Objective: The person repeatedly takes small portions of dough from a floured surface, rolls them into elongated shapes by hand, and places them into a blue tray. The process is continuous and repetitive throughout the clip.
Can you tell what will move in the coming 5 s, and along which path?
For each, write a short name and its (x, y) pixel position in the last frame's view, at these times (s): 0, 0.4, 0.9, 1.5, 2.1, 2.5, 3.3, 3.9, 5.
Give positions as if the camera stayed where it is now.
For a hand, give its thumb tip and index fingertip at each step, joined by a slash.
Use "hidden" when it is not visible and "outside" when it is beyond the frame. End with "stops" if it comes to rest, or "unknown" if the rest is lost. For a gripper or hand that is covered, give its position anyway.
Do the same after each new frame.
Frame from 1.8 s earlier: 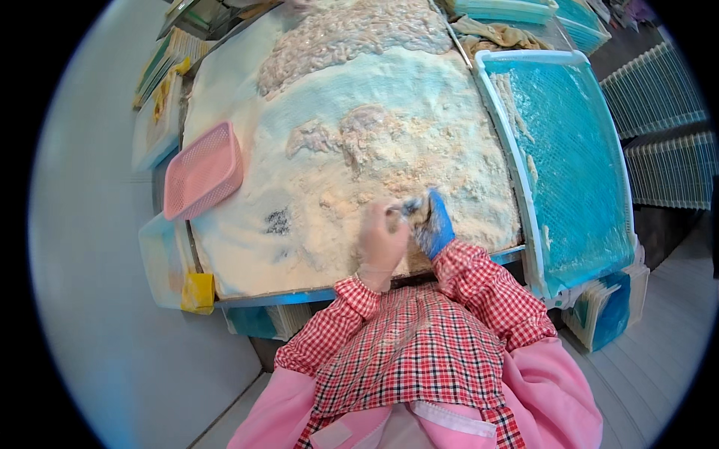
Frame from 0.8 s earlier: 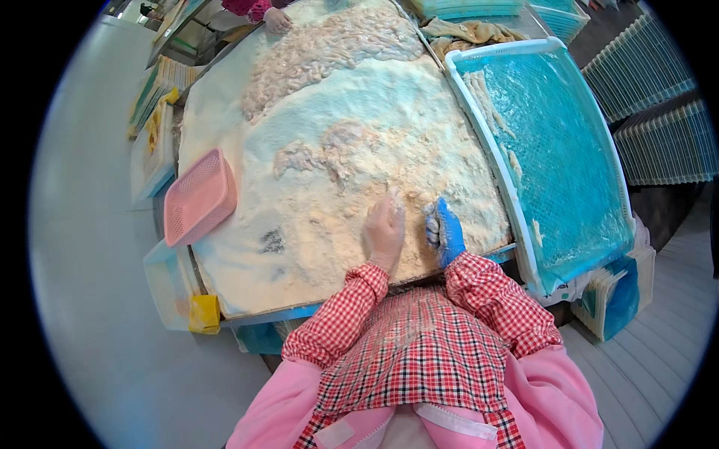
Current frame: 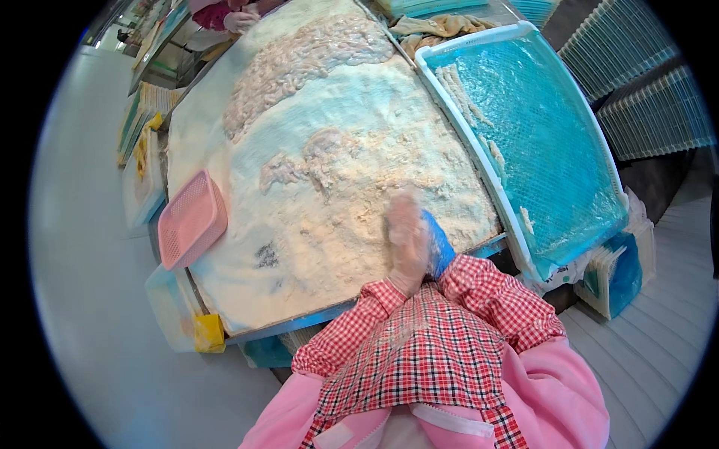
floured dough strip: (475, 226) (505, 227) (531, 214) stops
floured dough strip: hidden hidden hidden (327, 235) (368, 238) (382, 240) (465, 75) (460, 88) (460, 88)
left hand: (421, 222)/(409, 193) (411, 188)/(406, 170) (370, 227)/(378, 215) (335, 248)/(333, 234) (369, 256)/(361, 240) (381, 223)/(365, 199) (340, 213)/(322, 207) (365, 241)/(357, 226) (332, 237)/(323, 229)
right hand: (439, 220)/(424, 204) (517, 199)/(503, 204) (548, 223)/(548, 213) (392, 254)/(387, 243) (373, 224)/(367, 234) (389, 215)/(376, 211) (478, 53)/(467, 62) (473, 61)/(466, 67) (392, 196)/(388, 190)

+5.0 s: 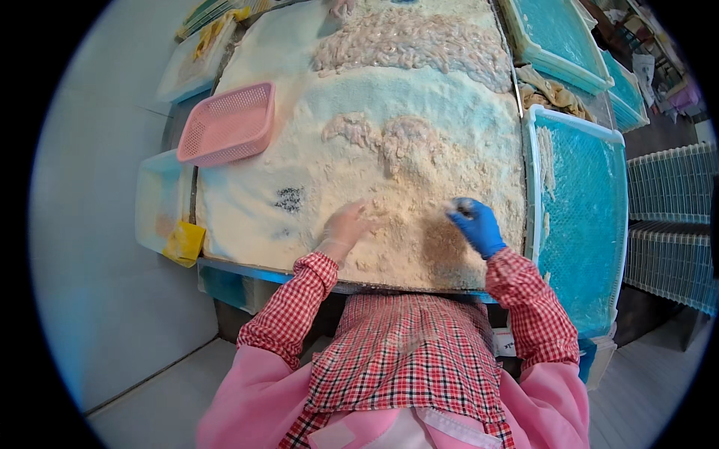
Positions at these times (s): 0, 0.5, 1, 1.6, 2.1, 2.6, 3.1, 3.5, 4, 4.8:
floured dough strip: (368, 216) (412, 222) hidden hidden (498, 246) (551, 230) stops
floured dough strip: hidden hidden hidden hidden hidden (371, 160) (374, 213) (370, 208) (365, 203) (398, 211)
left hand: (370, 216)/(364, 203) (408, 226)/(404, 210) (434, 230)/(439, 200) (450, 222)/(456, 196) (409, 265)/(421, 240) (380, 160)/(378, 162) (371, 218)/(368, 204) (356, 210)/(355, 193) (368, 210)/(364, 202) (401, 215)/(399, 204)
right hand: (450, 212)/(447, 204) (448, 203)/(433, 196) (440, 235)/(440, 209) (454, 225)/(452, 200) (517, 228)/(498, 224) (569, 231)/(558, 226) (410, 230)/(415, 211) (385, 243)/(380, 234) (459, 206)/(458, 194) (453, 205)/(441, 199)

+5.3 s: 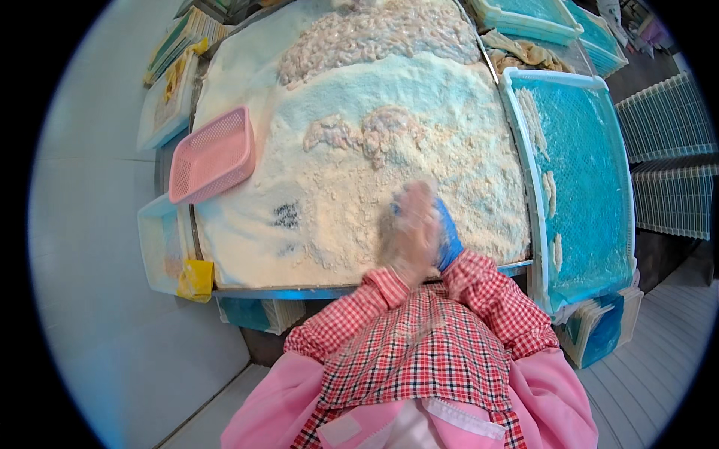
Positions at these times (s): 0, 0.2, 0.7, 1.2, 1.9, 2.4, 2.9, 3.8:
floured dough strip: (423, 214) (435, 218) (463, 227) (464, 233) (487, 243) (448, 228) (439, 222) (421, 212)
left hand: (434, 207)/(426, 177) (451, 213)/(447, 182) (423, 216)/(420, 199) (414, 218)/(411, 200) (471, 164)/(474, 158) (460, 205)/(457, 176) (475, 223)/(476, 194) (410, 227)/(409, 215)
right hand: (431, 206)/(417, 189) (448, 215)/(446, 186) (483, 210)/(461, 207) (479, 215)/(463, 206) (493, 223)/(481, 228) (467, 208)/(445, 200) (461, 220)/(445, 207) (448, 198)/(430, 188)

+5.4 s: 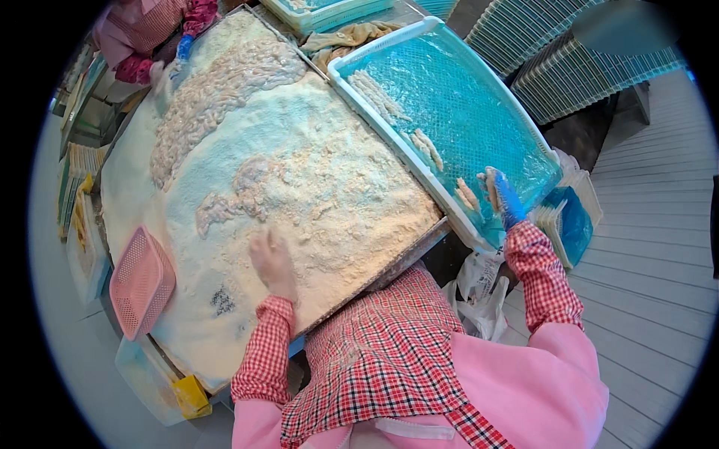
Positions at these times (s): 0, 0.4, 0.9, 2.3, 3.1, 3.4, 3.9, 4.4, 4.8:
floured dough strip: (492, 191) (474, 190) stops
floured dough strip: hidden (256, 224) (266, 230) hidden (310, 256) (313, 251) (318, 240) (422, 95) (391, 94)
left hand: (285, 241)/(270, 229) (260, 228)/(257, 224) (270, 243)/(259, 234) (306, 251)/(291, 240) (316, 270)/(301, 258) (310, 250)/(288, 234) (303, 227)/(286, 206) (269, 252)/(252, 246) (264, 222)/(257, 220)
right hand: (490, 170)/(475, 173) (478, 176)/(474, 163) (301, 241)/(297, 230) (337, 222)/(320, 213) (306, 232)/(304, 242) (306, 247)/(292, 245) (318, 212)/(301, 224) (406, 74)/(400, 82) (396, 70)/(391, 78)

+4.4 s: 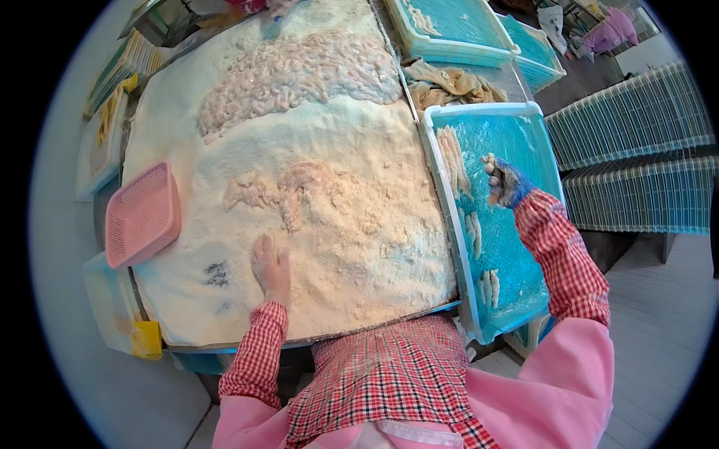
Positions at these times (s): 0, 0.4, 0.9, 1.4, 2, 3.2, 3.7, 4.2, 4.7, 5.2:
floured dough strip: (493, 181) (464, 161) stops
floured dough strip: hidden (286, 217) (299, 281) (308, 283) (320, 284) hidden hidden (488, 258) (481, 233) (481, 233)
floured dough strip: hidden hidden hidden hidden hidden hidden hidden hidden (282, 231) (298, 241)
left hand: (284, 252)/(270, 238) (292, 224)/(285, 217) (293, 278)/(277, 264) (282, 281)/(275, 261) (287, 275)/(283, 267) (346, 272)/(332, 244) (372, 272)/(369, 243) (293, 258)/(279, 241) (289, 250)/(281, 247) (297, 268)/(285, 249)
right hand: (490, 154)/(479, 157) (481, 142)/(471, 145) (465, 186)/(461, 176) (383, 225)/(376, 216) (404, 248)/(393, 233) (360, 276)/(350, 250) (373, 267)/(364, 240) (490, 230)/(479, 231) (503, 228)/(494, 224) (350, 256)/(342, 239)

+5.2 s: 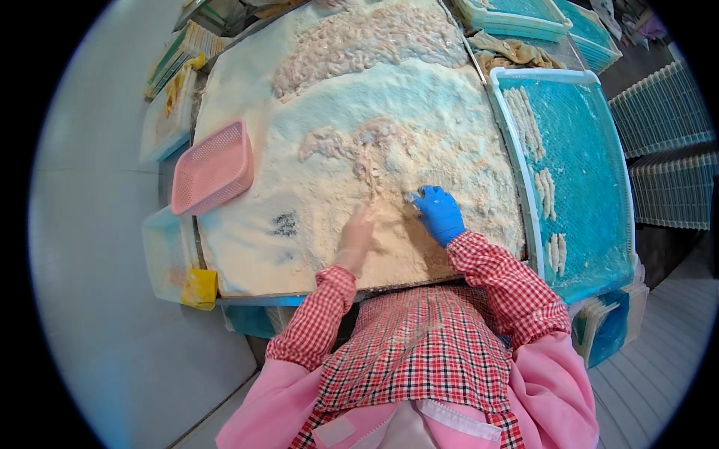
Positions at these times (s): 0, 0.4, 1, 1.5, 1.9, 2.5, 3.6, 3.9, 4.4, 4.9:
floured dough strip: (372, 193) (382, 223) (425, 217) (427, 213) (429, 208) (424, 228) (570, 143) (542, 135) (541, 127) (541, 127)
floured dough strip: hidden hidden hidden hidden hidden hidden hidden (375, 134) (381, 197) (353, 207)
left hand: (369, 219)/(358, 201) (379, 233)/(375, 214) (405, 221)/(396, 198) (450, 203)/(445, 177) (395, 216)/(387, 200) (419, 244)/(413, 222) (369, 162)/(354, 142) (373, 135)/(369, 124) (372, 213)/(380, 202) (359, 213)/(352, 194)
right hand: (423, 210)/(416, 192) (432, 239)/(423, 228) (435, 198)/(417, 200) (441, 202)/(423, 198) (443, 187)/(427, 182) (434, 206)/(421, 211) (567, 115)/(558, 116) (548, 96)/(540, 97) (553, 149)/(553, 138) (433, 209)/(427, 200)

